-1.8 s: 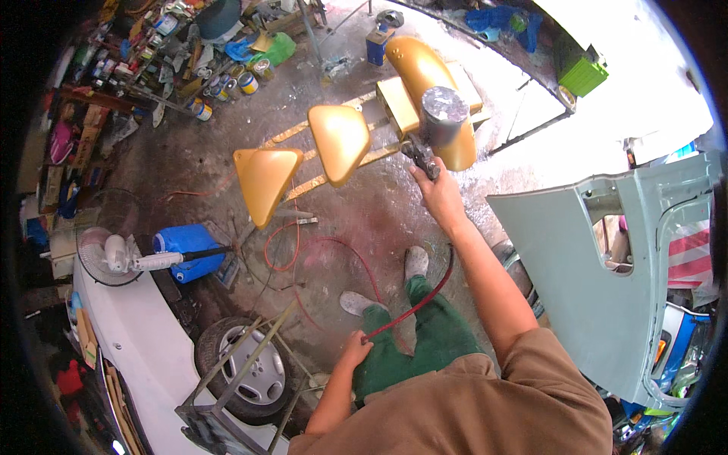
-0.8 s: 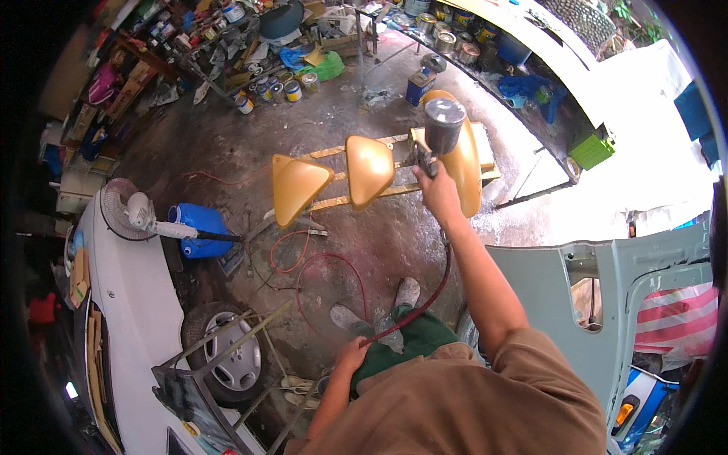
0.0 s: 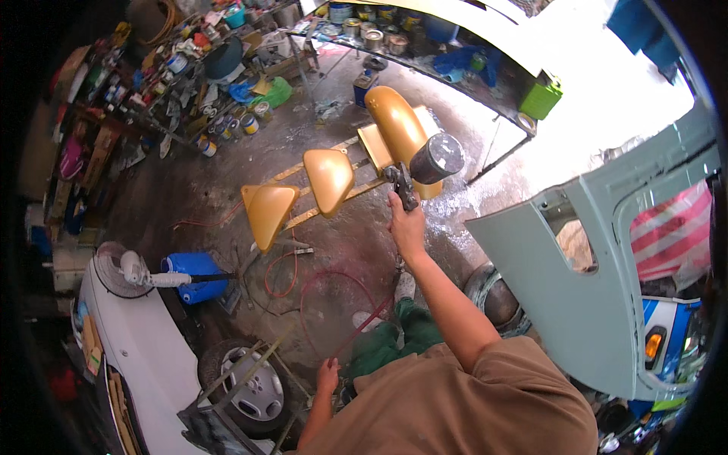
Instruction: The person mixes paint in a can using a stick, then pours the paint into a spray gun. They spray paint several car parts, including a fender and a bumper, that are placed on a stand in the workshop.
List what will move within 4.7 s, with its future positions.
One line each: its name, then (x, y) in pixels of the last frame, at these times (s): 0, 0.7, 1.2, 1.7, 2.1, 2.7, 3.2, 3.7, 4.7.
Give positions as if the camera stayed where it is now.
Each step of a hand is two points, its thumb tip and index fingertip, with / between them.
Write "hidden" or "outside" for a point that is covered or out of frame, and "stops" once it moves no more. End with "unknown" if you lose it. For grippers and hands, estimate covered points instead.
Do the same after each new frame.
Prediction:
paint spray gun with metal cup: (419, 173) (487, 250) (510, 187) (509, 154) (512, 136) (499, 103) (474, 67) (457, 40) (507, 120)
red air hose: (371, 320) (404, 348) (440, 325) (438, 298) (436, 292) (430, 258) (467, 241) (464, 227) (485, 288)
left hand: (336, 357)/(336, 359) (348, 355)/(345, 352) (386, 345)/(379, 343) (396, 334)/(388, 337) (392, 316)/(388, 318) (393, 298)/(387, 300) (425, 284)/(416, 287) (431, 277)/(423, 280) (426, 334)/(421, 332)
right hand: (397, 198)/(403, 198) (460, 276)/(469, 267) (494, 208)/(498, 206) (496, 158)/(490, 165) (500, 140)/(493, 148) (487, 105)/(479, 114) (461, 77)/(464, 85) (449, 54)/(451, 63) (496, 149)/(499, 148)

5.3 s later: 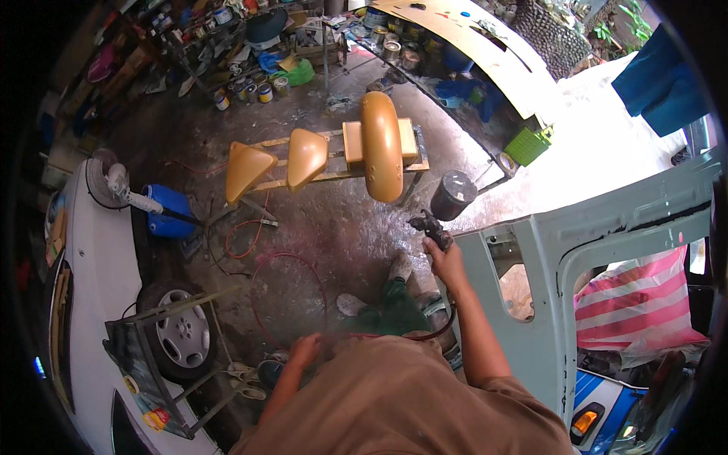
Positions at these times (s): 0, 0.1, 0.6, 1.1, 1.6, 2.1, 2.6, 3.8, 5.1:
paint spray gun with metal cup: (441, 214) (452, 215) (420, 202) (437, 122) (436, 74) (395, 47) (324, 55) (206, 191) (128, 394)
red air hose: (400, 338) (402, 337) (390, 329) (400, 288) (407, 240) (396, 195) (373, 237) (242, 274) (182, 357)
left hand: (320, 344)/(321, 337) (319, 345)/(320, 337) (310, 341)/(309, 337) (323, 326)/(320, 322) (332, 295)/(329, 295) (340, 272)/(341, 275) (307, 292)/(307, 290) (255, 260)/(256, 243) (220, 388)/(218, 383)
right hand: (426, 241)/(435, 236) (434, 238)/(440, 236) (405, 225)/(411, 228) (418, 146)/(429, 146) (422, 92)/(432, 95) (385, 66)/(393, 71) (330, 89)/(339, 97) (224, 229)/(234, 219) (144, 397)/(145, 386)

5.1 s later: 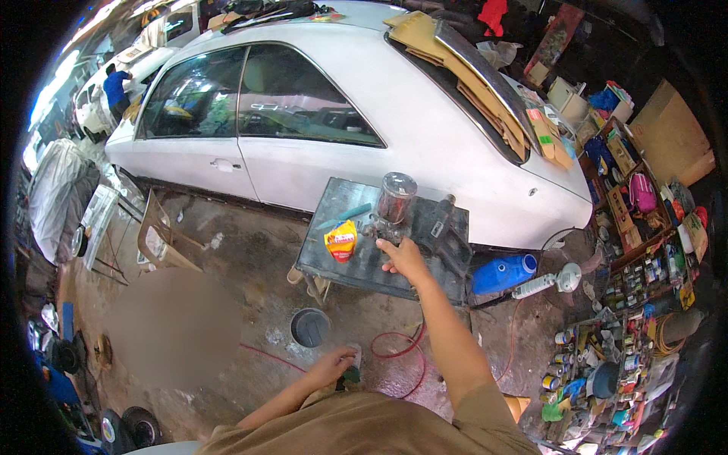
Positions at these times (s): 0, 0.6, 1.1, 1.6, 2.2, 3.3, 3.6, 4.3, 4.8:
paint spray gun with metal cup: (391, 217) (373, 210) stops
red air hose: (404, 349) (421, 368) stops
black corded heat gun: (441, 231) (441, 231) (435, 234) (441, 236) (510, 362) outside outside outside (524, 429)
left hand: (352, 360)/(355, 354) (343, 329)/(348, 325) (359, 320)/(364, 312) (359, 327)/(362, 320) (377, 361)/(379, 362) (359, 376)/(348, 377) (377, 377)/(363, 379) (343, 379)/(334, 373) (332, 391)/(326, 387)
right hand: (378, 245)/(386, 244) (364, 235)/(370, 232) (438, 257)/(448, 239) (439, 261)/(451, 244) (485, 375)/(497, 374) outside outside outside (511, 432)/(511, 433)

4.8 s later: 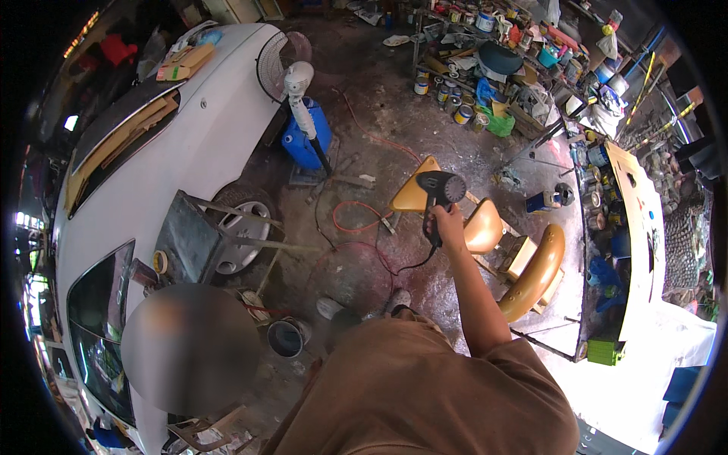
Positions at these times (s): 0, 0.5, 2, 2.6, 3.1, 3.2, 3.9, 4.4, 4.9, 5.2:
black corded heat gun: (440, 190) (459, 209) (475, 287) (498, 355) (506, 376) (512, 381) (548, 368) (597, 297) (602, 240) (587, 217)
left hand: (324, 357)/(324, 359) (319, 345)/(318, 345) (276, 325)/(278, 318) (280, 323)/(287, 312) (374, 314)/(403, 295) (382, 316)/(410, 298) (422, 316)/(427, 314) (443, 301)/(445, 297) (453, 297)/(457, 295) (448, 302)/(450, 300)
right hand: (433, 208)/(437, 207) (451, 225)/(453, 224) (450, 297)/(455, 297) (480, 355)/(484, 356) (496, 380)/(491, 377) (502, 387)/(497, 383) (548, 375)/(538, 376) (594, 297)/(585, 299) (598, 238)/(591, 242) (583, 222)/(581, 229)

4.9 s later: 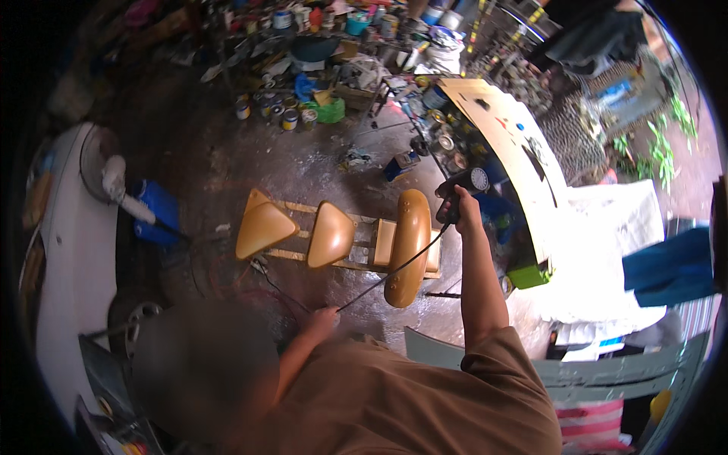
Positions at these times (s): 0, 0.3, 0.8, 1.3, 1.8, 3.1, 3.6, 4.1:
black corded heat gun: (462, 185) (430, 173) (423, 229) (410, 302) (424, 354) (459, 197) (442, 233) (433, 316)
left hand: (334, 315)/(337, 310) (332, 321)/(334, 316) (318, 344)/(322, 340) (287, 362)/(291, 358) (265, 354)/(270, 349) (316, 324)/(317, 320) (303, 339)/(306, 334) (271, 356)/(275, 353)
right hand: (456, 185)/(449, 193) (427, 181)/(429, 188) (421, 245)/(425, 245) (406, 320)/(411, 318) (423, 361)/(417, 362) (452, 201)/(449, 208) (435, 246)/(437, 248) (423, 328)/(424, 328)

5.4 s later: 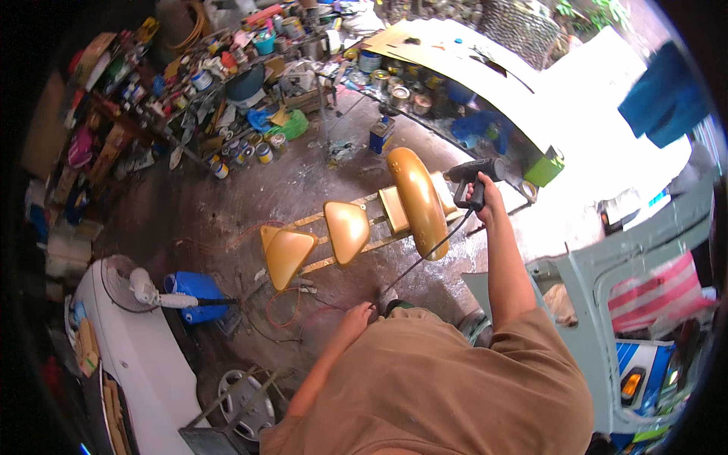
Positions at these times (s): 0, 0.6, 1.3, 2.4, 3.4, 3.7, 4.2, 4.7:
black corded heat gun: (473, 174) (387, 138) (406, 232) (377, 236) (356, 252) (333, 215) (352, 172) (385, 218)
left hand: (370, 310)/(371, 306) (372, 312)/(373, 309) (363, 349)/(366, 347) (335, 362)/(333, 356) (348, 345)/(347, 341) (346, 349)/(345, 344) (342, 338)/(342, 335) (341, 346)/(342, 343)
right hand: (479, 171)/(474, 179) (388, 150)/(396, 154) (412, 250)/(421, 245) (380, 253)/(383, 250) (372, 260)/(374, 253) (347, 225)/(351, 224) (353, 180)/(358, 184) (393, 233)/(397, 230)

